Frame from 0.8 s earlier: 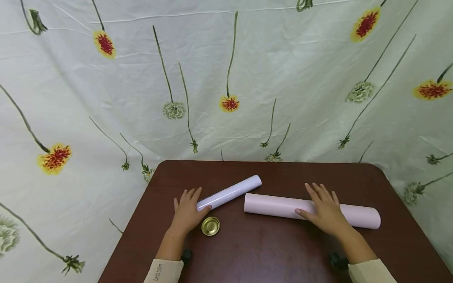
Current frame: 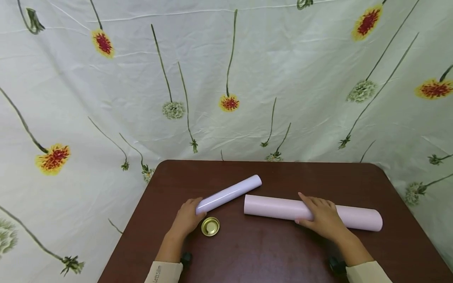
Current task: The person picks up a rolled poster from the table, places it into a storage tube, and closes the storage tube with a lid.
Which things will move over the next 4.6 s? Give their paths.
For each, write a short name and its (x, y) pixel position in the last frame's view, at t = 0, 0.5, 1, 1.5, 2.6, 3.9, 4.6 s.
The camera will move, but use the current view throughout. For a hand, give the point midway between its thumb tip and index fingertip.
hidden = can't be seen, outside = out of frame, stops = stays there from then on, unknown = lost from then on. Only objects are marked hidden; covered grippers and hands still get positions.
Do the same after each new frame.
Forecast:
pink storage tube: (312, 212) (312, 212) (313, 213) (317, 211) (331, 209) stops
right hand: (288, 206) (290, 209) (290, 211) (294, 206) (307, 204) stops

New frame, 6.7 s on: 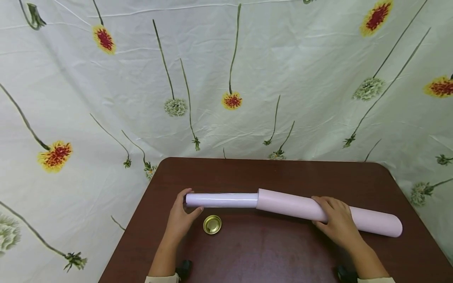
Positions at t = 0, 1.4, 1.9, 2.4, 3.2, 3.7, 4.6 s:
pink storage tube: (328, 212) (321, 213) (318, 213) (315, 214) (312, 214) (309, 214) (305, 213)
left hand: (188, 198) (195, 200) (196, 200) (198, 200) (200, 202) (202, 202) (205, 201)
right hand: (303, 209) (297, 210) (294, 210) (292, 211) (288, 212) unknown

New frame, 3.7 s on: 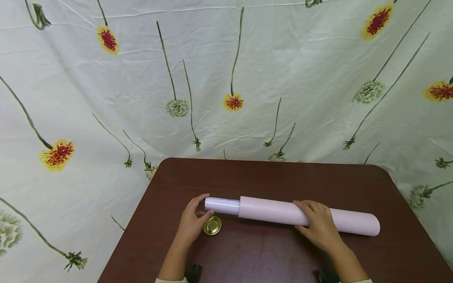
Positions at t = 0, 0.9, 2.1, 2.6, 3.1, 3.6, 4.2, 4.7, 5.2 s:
pink storage tube: (309, 215) (305, 215) (301, 215) stops
left hand: (202, 202) (206, 202) (210, 203) (213, 203) (215, 204) (216, 205) (217, 207) stops

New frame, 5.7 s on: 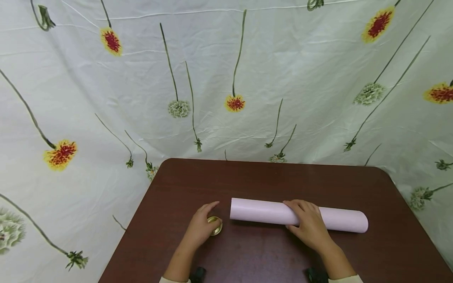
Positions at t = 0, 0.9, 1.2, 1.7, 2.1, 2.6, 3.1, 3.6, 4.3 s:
round gold metal lid: (215, 226) (215, 226) (215, 226) (215, 225) (216, 222) (217, 213) (219, 209) (223, 207) (226, 207)
left hand: (211, 211) (211, 226) (209, 226) (209, 224) (211, 221) (212, 211) (213, 206) (216, 205) (219, 204)

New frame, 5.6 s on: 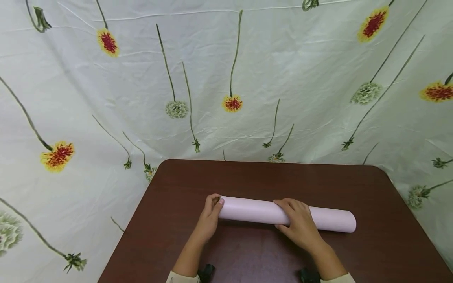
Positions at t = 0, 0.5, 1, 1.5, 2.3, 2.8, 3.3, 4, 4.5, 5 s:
pink storage tube: (287, 214) (282, 215) (281, 215) (279, 216) (272, 209) (264, 207) stops
left hand: (214, 197) (218, 197) (215, 198) (213, 200) (207, 196) (200, 196) stops
right hand: (267, 213) (261, 214) (259, 215) (258, 215) (267, 208) (283, 204) (302, 202) stops

